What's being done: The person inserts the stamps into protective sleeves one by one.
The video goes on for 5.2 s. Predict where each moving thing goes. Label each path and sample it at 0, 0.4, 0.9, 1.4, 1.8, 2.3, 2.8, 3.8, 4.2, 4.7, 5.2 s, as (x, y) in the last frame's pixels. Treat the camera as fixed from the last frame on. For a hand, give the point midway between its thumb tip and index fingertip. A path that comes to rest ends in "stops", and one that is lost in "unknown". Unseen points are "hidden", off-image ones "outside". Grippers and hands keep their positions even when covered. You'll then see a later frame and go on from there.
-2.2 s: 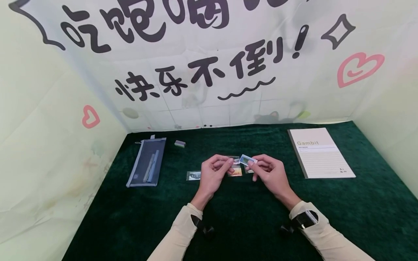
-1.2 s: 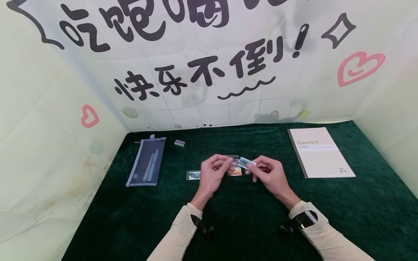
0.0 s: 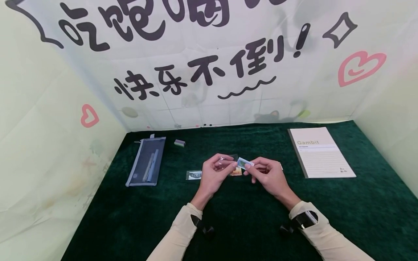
blue-green postage stamp: (245, 165) (244, 166) (241, 166) (238, 166) (237, 166) (237, 167) (236, 167) (239, 169) (238, 169) (236, 168) (203, 168)
clear plastic stamp sleeve: (231, 160) (233, 163) (233, 164) (234, 164) (235, 164) (235, 165) (235, 165) (237, 166) (237, 167) (236, 166) (203, 168)
left hand: (234, 161) (236, 163) (236, 164) (237, 165) (237, 164) (237, 164) (237, 164) (239, 166) (238, 167) (237, 166) (200, 166)
right hand: (249, 167) (248, 169) (248, 165) (247, 166) (247, 167) (247, 168) (247, 168) (248, 167) (247, 169) (244, 166) (207, 166)

